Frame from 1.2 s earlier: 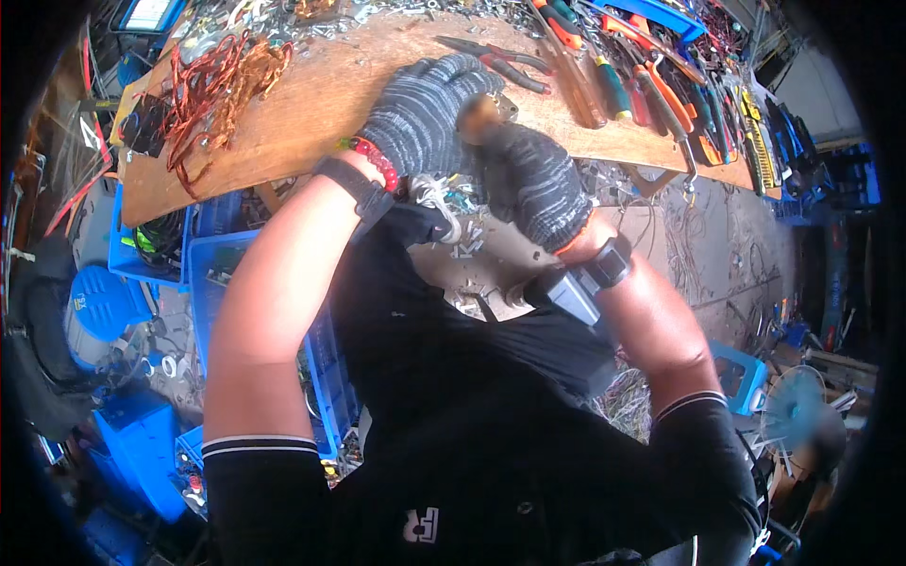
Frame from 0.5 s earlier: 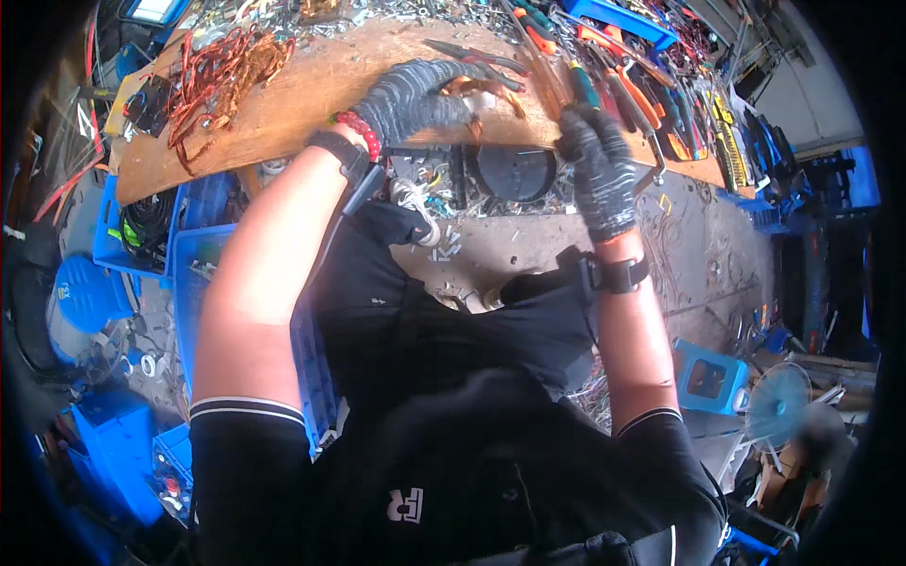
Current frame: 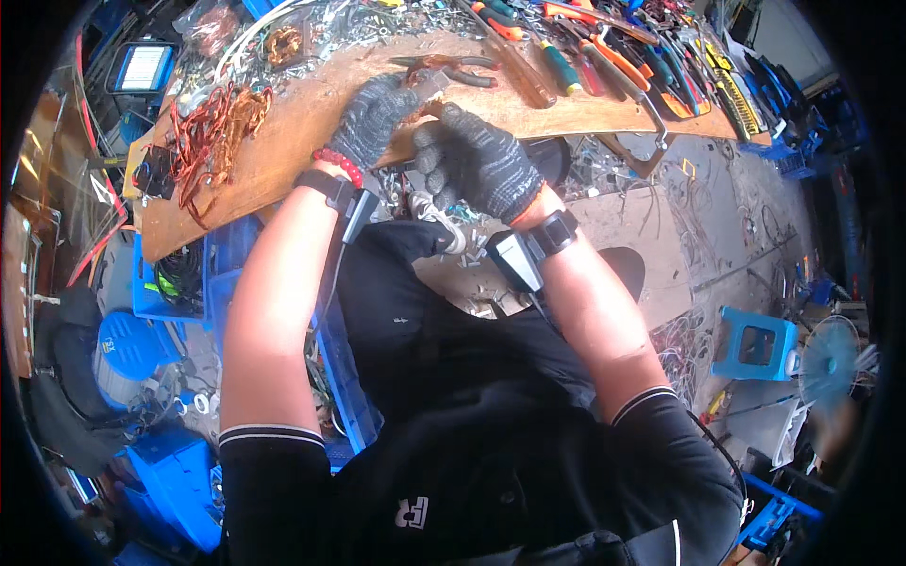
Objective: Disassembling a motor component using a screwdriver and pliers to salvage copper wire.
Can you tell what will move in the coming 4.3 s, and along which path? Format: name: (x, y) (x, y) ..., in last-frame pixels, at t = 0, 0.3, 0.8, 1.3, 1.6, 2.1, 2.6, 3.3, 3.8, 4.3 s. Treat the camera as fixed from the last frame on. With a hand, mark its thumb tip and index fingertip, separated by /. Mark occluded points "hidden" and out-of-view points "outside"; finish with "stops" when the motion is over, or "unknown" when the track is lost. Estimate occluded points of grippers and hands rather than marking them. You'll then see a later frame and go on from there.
small motor stator with copper windings: (425, 93) (421, 92) (423, 89) (418, 97) (432, 121) (444, 126) (449, 129) (444, 110) (457, 106) (461, 101)
long-nose pliers with red and black handles: (442, 64) (442, 64) (442, 64) (442, 64) (442, 64) (442, 64) (452, 58) (505, 155) (505, 103) (589, 118)
left hand: (420, 107)/(432, 87) (421, 120)/(430, 88) (417, 116)/(427, 95) (420, 104)/(427, 92) (437, 121)/(436, 86) (444, 147)/(443, 89) (447, 166)/(452, 88) (456, 133)/(448, 84) (453, 131)/(448, 80) (462, 125)/(448, 81)
right hand: (450, 116)/(420, 126) (464, 89)/(419, 91) (417, 146)/(401, 135) (409, 139)/(412, 136) (513, 129)/(546, 100) (515, 75)/(533, 49) (470, 68)/(464, 50) (531, 208)/(522, 187) (541, 130)/(549, 121) (593, 158)/(594, 149)

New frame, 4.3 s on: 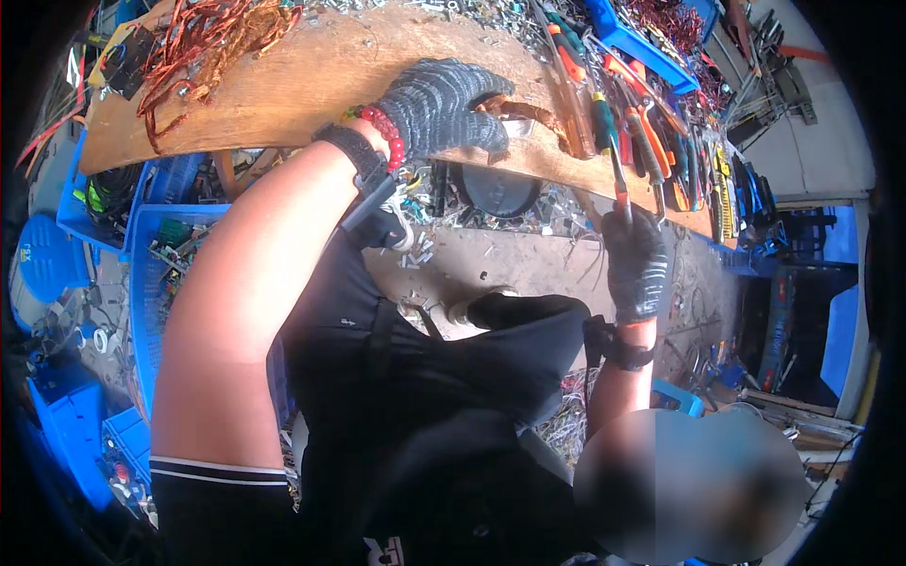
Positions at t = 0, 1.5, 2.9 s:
small motor stator with copper windings: (505, 117) (500, 122) (508, 163)
long-nose pliers with red and black handles: (621, 191) (552, 153) (560, 183)
left hand: (497, 143)/(498, 90) (486, 141)/(507, 90) (507, 181)/(540, 126)
right hand: (602, 224)/(605, 215) (589, 200)/(563, 161) (572, 222)/(578, 202)

